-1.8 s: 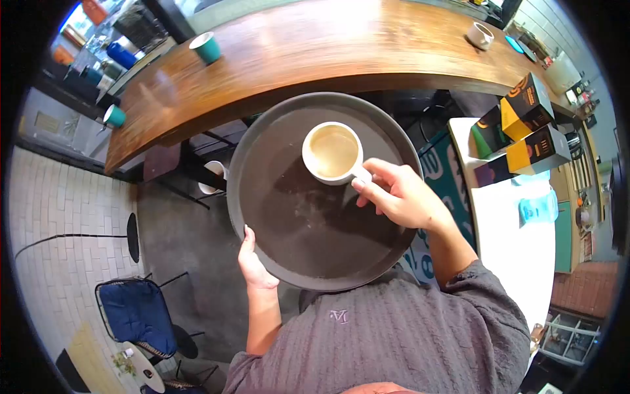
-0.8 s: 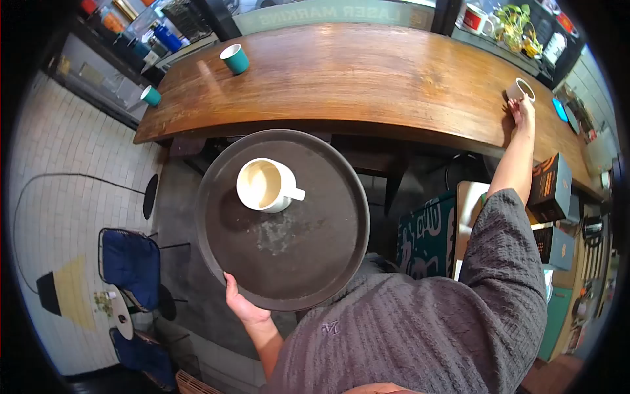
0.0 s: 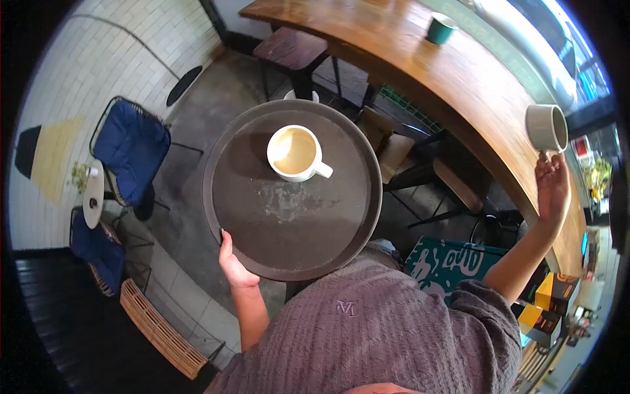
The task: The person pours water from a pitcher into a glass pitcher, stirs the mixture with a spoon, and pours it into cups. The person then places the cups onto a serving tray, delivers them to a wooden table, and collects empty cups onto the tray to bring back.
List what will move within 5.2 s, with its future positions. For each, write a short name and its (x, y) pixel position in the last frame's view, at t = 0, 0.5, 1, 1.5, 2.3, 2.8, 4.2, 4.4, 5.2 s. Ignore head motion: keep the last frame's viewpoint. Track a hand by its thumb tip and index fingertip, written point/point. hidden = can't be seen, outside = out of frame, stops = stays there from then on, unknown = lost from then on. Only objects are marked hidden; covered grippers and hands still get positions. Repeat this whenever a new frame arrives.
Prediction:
round dark serving tray: (292, 190) (272, 189) (270, 159) (279, 164) (273, 169) (259, 171) (285, 295) (275, 320) outside
white mug with cream interior: (294, 154) (259, 162) (253, 159) (268, 172) (254, 173) (234, 154) (249, 280) (241, 307) outside
white mug with grey interior: (546, 128) (367, 124) (322, 103) (342, 89) (322, 94) (299, 77) (323, 344) (302, 367) outside
left hand: (225, 231)/(238, 216) (224, 247)/(230, 230) (247, 207)/(250, 196) (255, 196)/(257, 194) (262, 203)/(262, 200) (257, 228)/(254, 218) (298, 350)/(289, 335) (293, 369)/(284, 357) outside
right hand: (560, 157)/(553, 160) (386, 130)/(384, 140) (332, 111)/(330, 116) (337, 96)/(342, 98) (327, 95)/(327, 101) (321, 70)/(325, 83) (219, 245)/(223, 253) (211, 277)/(210, 280) outside

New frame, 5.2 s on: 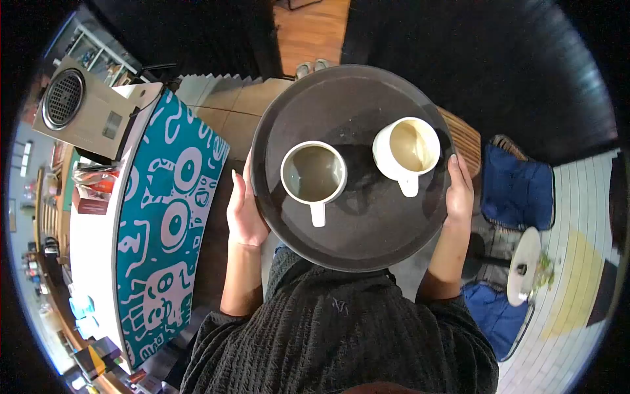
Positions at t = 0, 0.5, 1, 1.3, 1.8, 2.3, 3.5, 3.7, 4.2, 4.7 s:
round dark serving tray: (353, 168) (226, 46) (188, 10) (170, 11) (138, 26) (121, 35) (93, 49) (88, 55) (74, 77) (57, 131)
white mug with cream interior: (407, 149) (255, 20) outside outside (145, 13) (123, 29) (95, 43) (89, 50) (72, 76) (54, 129)
white mug with grey interior: (314, 173) (201, 60) (170, 24) (156, 23) (132, 36) (116, 44) (89, 58) (84, 63) (71, 82) (58, 133)
left hand: (222, 161)/(255, 138) (153, 68)/(172, 63) (138, 44)/(148, 42) (134, 41)/(138, 41) (115, 53)/(117, 53) (106, 58)/(106, 62) (81, 68)/(83, 72) (78, 72)/(79, 79) (68, 88)/(68, 96) (55, 137)/(56, 146)
right hand: (454, 156)/(451, 150) (304, 13)/(306, 17) outside outside (158, 1)/(158, 4) (129, 18)/(128, 22) (101, 34)/(101, 36) (94, 41)/(94, 43) (74, 69)/(73, 73) (55, 124)/(56, 129)

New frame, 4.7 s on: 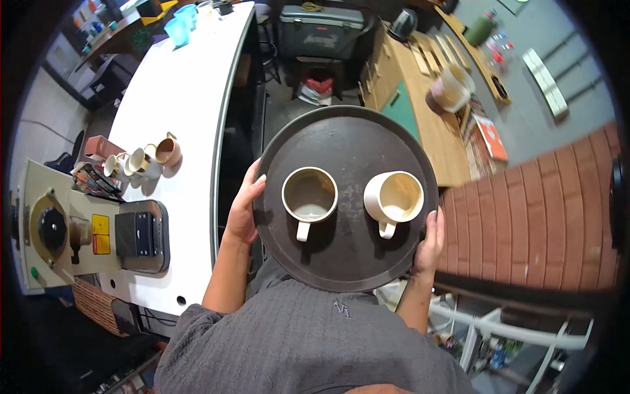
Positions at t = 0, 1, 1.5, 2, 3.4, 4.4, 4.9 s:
round dark serving tray: (345, 199) (256, 58) (209, 71) (192, 82) (183, 89) stops
white mug with cream interior: (394, 198) (265, 35) (212, 49) (191, 65) (178, 64) (154, 92) (169, 174)
white mug with grey interior: (310, 195) (237, 81) (202, 91) (187, 102) (175, 94) (201, 203) (189, 241)
left hand: (260, 180)/(269, 158) (219, 74)/(211, 80) (185, 88)/(180, 99) (174, 98)/(170, 115) (181, 75)/(188, 76) (208, 181)/(214, 175) (195, 230)/(202, 224)
right hand: (435, 212)/(430, 198) (288, 18)/(283, 22) (227, 33)/(226, 34) (201, 46)/(199, 48) (185, 56)/(190, 61) (167, 70)/(176, 74) (178, 158)/(190, 162)

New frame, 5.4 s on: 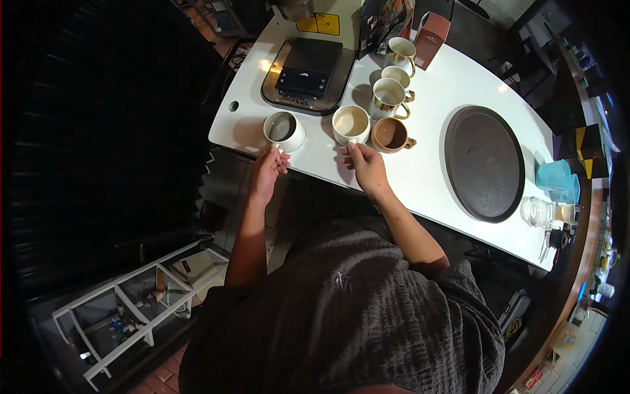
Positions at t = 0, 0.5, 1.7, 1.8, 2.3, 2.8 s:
white mug with grey interior: (283, 131) (287, 129) (292, 124) (296, 123) (307, 124) (307, 124)
left hand: (273, 149)/(278, 159) (276, 145)/(280, 156) (275, 131)/(277, 140) (288, 123)/(297, 140) (455, 169)/(446, 154) (453, 167)/(441, 154)
right hand: (350, 145)/(344, 153) (351, 138)/(343, 145) (411, 170)/(406, 166) (437, 168)/(429, 173) (516, 188)/(523, 185) (519, 180)/(531, 175)

